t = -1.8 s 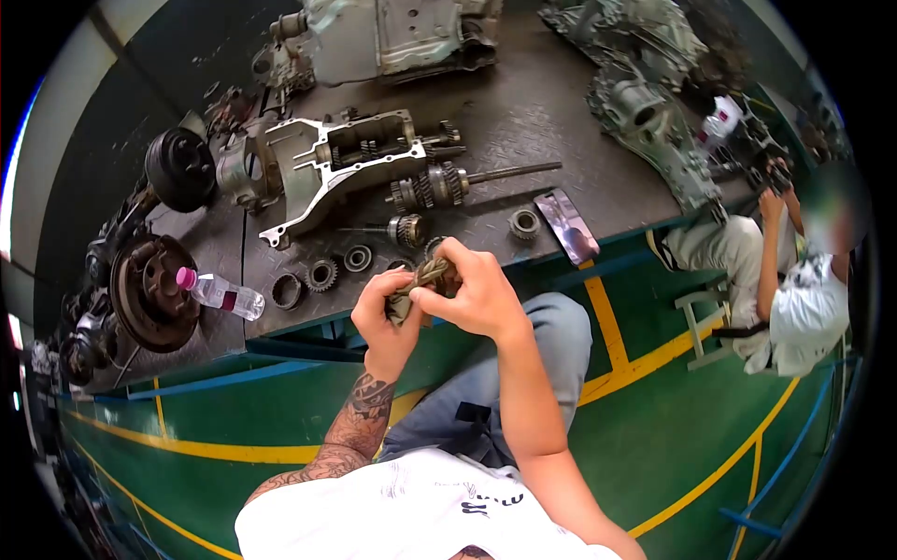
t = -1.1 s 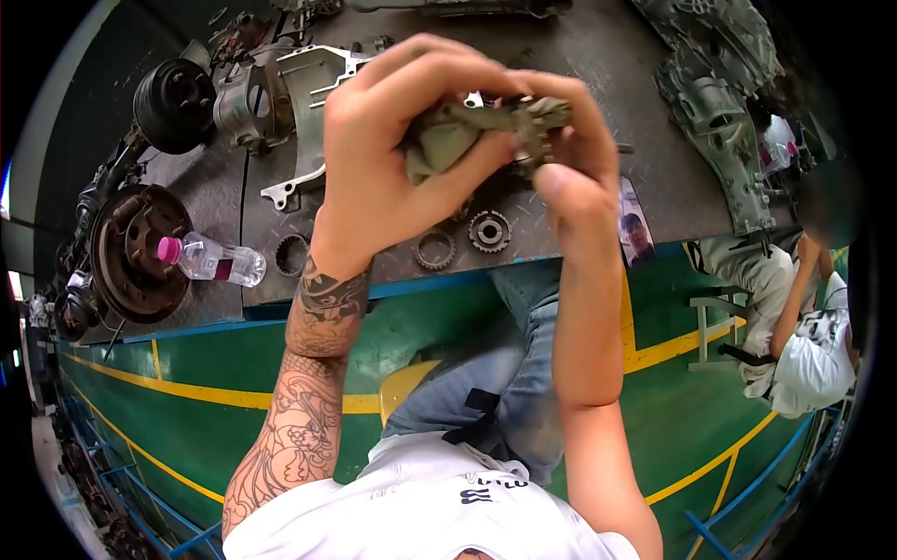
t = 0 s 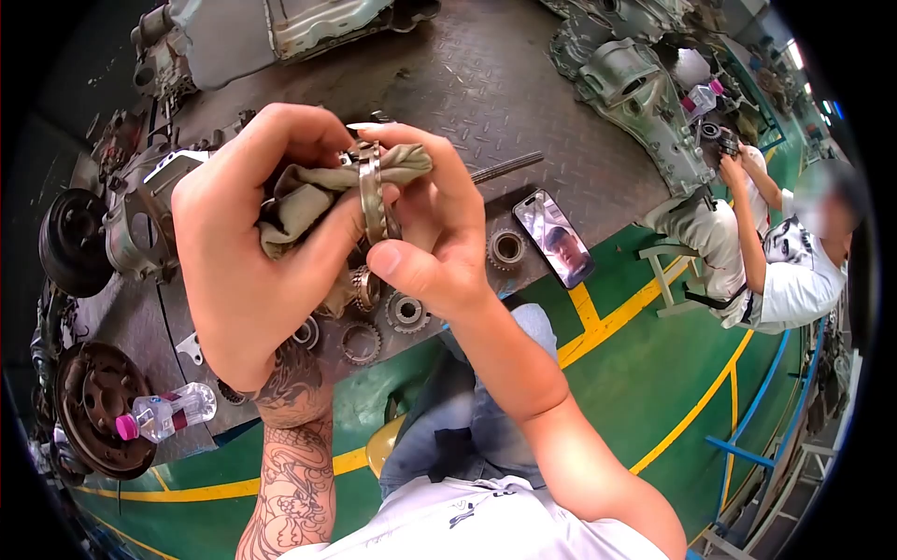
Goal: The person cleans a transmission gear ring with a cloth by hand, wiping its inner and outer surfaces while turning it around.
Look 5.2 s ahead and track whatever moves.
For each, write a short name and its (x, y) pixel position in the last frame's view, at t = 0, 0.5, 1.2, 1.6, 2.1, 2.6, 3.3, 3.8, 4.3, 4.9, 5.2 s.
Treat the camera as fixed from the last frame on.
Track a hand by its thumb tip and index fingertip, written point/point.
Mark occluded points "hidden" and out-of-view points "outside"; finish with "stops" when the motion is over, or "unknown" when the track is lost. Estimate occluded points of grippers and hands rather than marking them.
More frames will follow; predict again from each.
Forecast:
olive green cloth: (311, 196) (337, 224) (240, 255) (225, 265) (226, 265) (308, 275) (386, 247) (399, 250) (463, 282) (402, 301) (411, 272)
brass toothed gear ring: (373, 193) (401, 236) (309, 266) (297, 279) (296, 280) (388, 315) (453, 296) (498, 300) (547, 313) (491, 309) (465, 269)
left hand: (330, 190)/(332, 147) (362, 212)/(383, 170) (313, 211)/(287, 166) (298, 216)/(266, 169) (299, 213)/(262, 170) (381, 239)/(372, 195) (430, 240)/(448, 140) (439, 260)/(432, 207) (477, 286)/(473, 241) (421, 304)/(423, 256) (415, 274)/(423, 221)
right hand: (366, 257)/(372, 122) (403, 304)/(406, 159) (564, 296)/(590, 260) (558, 291)/(586, 255) (553, 295)/(582, 256) (532, 315)/(581, 233) (443, 353)/(484, 162) (454, 347)/(532, 210) (484, 359)/(544, 202) (454, 359)/(479, 200) (451, 321)/(463, 175)

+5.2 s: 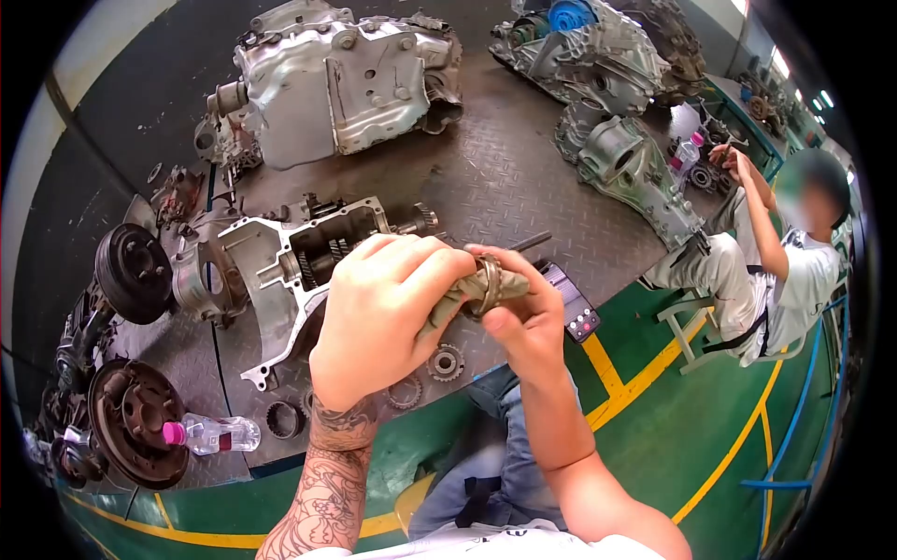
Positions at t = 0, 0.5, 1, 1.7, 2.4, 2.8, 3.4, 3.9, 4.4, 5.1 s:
olive green cloth: (455, 297) (452, 314) (388, 296) (394, 318) (403, 319) (445, 311) (438, 264) (450, 267) (484, 291) (490, 276)
brass toothed gear ring: (485, 286) (483, 300) (475, 349) (477, 350) (474, 340) stops
small steel gear sleeve: (518, 313) (518, 313) (518, 313) (518, 313) (516, 319) (521, 309) (483, 264) (488, 292) (503, 293) (511, 288)
left hand: (458, 300)/(462, 266) (455, 316)/(464, 281) (416, 295)/(406, 265) (420, 318)/(409, 285) (435, 318)/(425, 287) (463, 316)/(451, 290) (458, 270)/(434, 248) (466, 276)/(450, 254) (495, 296)/(486, 277) (506, 286)/(491, 269)
right hand: (479, 327)/(484, 245) (496, 310)/(469, 267) (475, 368)/(469, 326) (481, 362)/(464, 332) (514, 335)/(528, 284) (509, 321)/(539, 275) (468, 276)/(489, 226) (471, 305)/(490, 260) (478, 298)/(497, 258) (479, 297)/(503, 263)

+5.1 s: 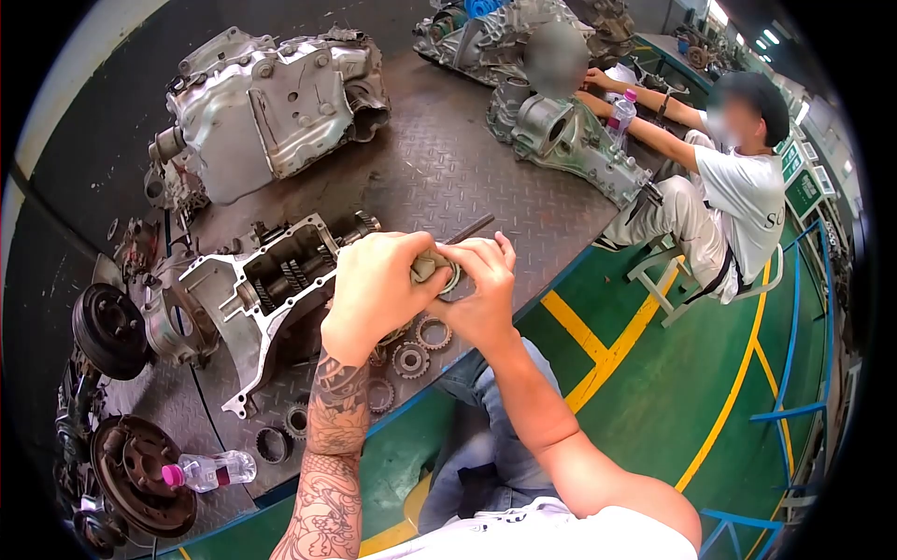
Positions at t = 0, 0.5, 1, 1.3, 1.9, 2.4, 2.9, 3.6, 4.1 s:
olive green cloth: (426, 266) (434, 261) (435, 261) (436, 263) (443, 265) (451, 257) (420, 261) (363, 226) (326, 244)
small steel gear sleeve: (444, 273) (459, 266) (451, 267) (455, 266) (461, 267) (472, 262) (465, 256) (482, 285) (475, 290)
left hand: (443, 272)/(426, 259) (446, 261)/(425, 255) (449, 263)/(433, 250) (444, 265)/(428, 252) (456, 266)/(440, 257) (464, 252)/(442, 252) (439, 265)/(415, 255) (423, 278)/(428, 269) (246, 234)/(258, 216)
right hand: (423, 289)/(438, 251) (440, 272)/(460, 241) (435, 275)/(454, 242) (436, 275)/(455, 242) (440, 276)/(454, 245) (457, 261)/(470, 240) (449, 270)/(472, 237) (468, 302)/(479, 270) (460, 294)/(469, 265)

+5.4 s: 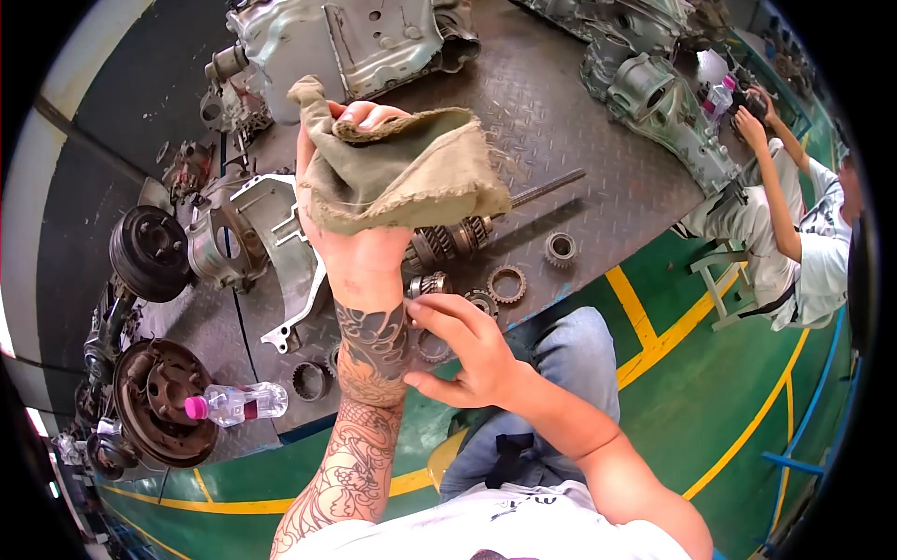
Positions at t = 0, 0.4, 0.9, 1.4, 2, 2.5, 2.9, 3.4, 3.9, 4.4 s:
olive green cloth: (399, 168) (248, 275) (202, 421) (215, 476) (223, 487) (228, 491) (225, 487) (228, 488) (233, 492) (239, 497)
left hand: (295, 118)/(314, 114) (204, 194)/(212, 182) (137, 291)/(142, 304) (120, 370)/(135, 373) (119, 368)/(128, 386) (117, 372)/(127, 390) (118, 365)/(124, 384) (118, 366)/(127, 386) (115, 369)/(126, 388) (117, 380)/(128, 396)
right hand: (411, 370)/(412, 305) (398, 379)/(385, 323) (378, 409)/(352, 371) (369, 426)/(342, 406) (373, 421)/(345, 401) (372, 426)/(343, 408) (370, 425)/(343, 406) (372, 424)/(345, 398) (370, 429)/(347, 406) (373, 427)/(352, 411)

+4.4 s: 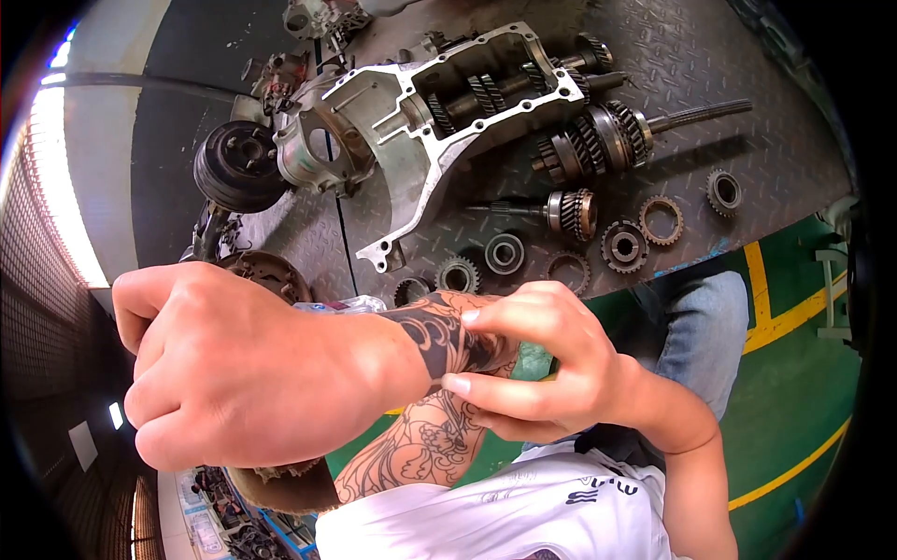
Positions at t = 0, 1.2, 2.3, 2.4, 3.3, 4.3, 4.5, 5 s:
left hand: (139, 350)/(154, 366) (141, 344)/(153, 360) (135, 333)/(147, 358) (134, 332)/(145, 357) (136, 328)/(146, 350) stops
right hand: (476, 396)/(451, 387) (473, 391)/(452, 398) (479, 382)/(452, 391) (486, 384)/(461, 396) (484, 384)/(457, 391) (481, 387)/(459, 391) (490, 378)/(468, 386) (485, 380)/(462, 378)

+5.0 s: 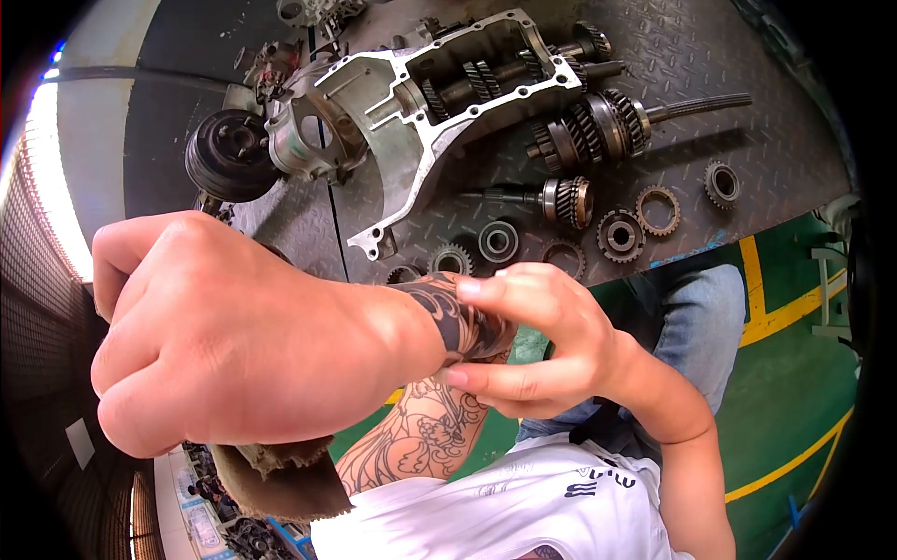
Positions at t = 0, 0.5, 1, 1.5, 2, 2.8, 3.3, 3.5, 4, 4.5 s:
olive green cloth: (280, 472) (283, 472) (247, 417) (231, 274) (314, 135) (289, 125) (310, 121) (311, 114) (791, 429) (636, 365)
left hand: (121, 319)/(130, 338) (118, 315)/(128, 336) (130, 299)/(132, 284) (147, 133)/(199, 182) (247, 26)/(271, 57) (271, 8)/(288, 36) outside/(302, 21) outside/(304, 29) (805, 436)/(808, 393) (616, 348)/(616, 325)
right hand: (478, 370)/(455, 368) (483, 367)/(458, 370) (497, 362)/(466, 336) (478, 372)/(455, 288) (492, 337)/(468, 273) (507, 327)/(483, 273) (514, 317)/(490, 267) (558, 298)/(554, 254) (688, 315)/(678, 277) (650, 349)/(643, 338)

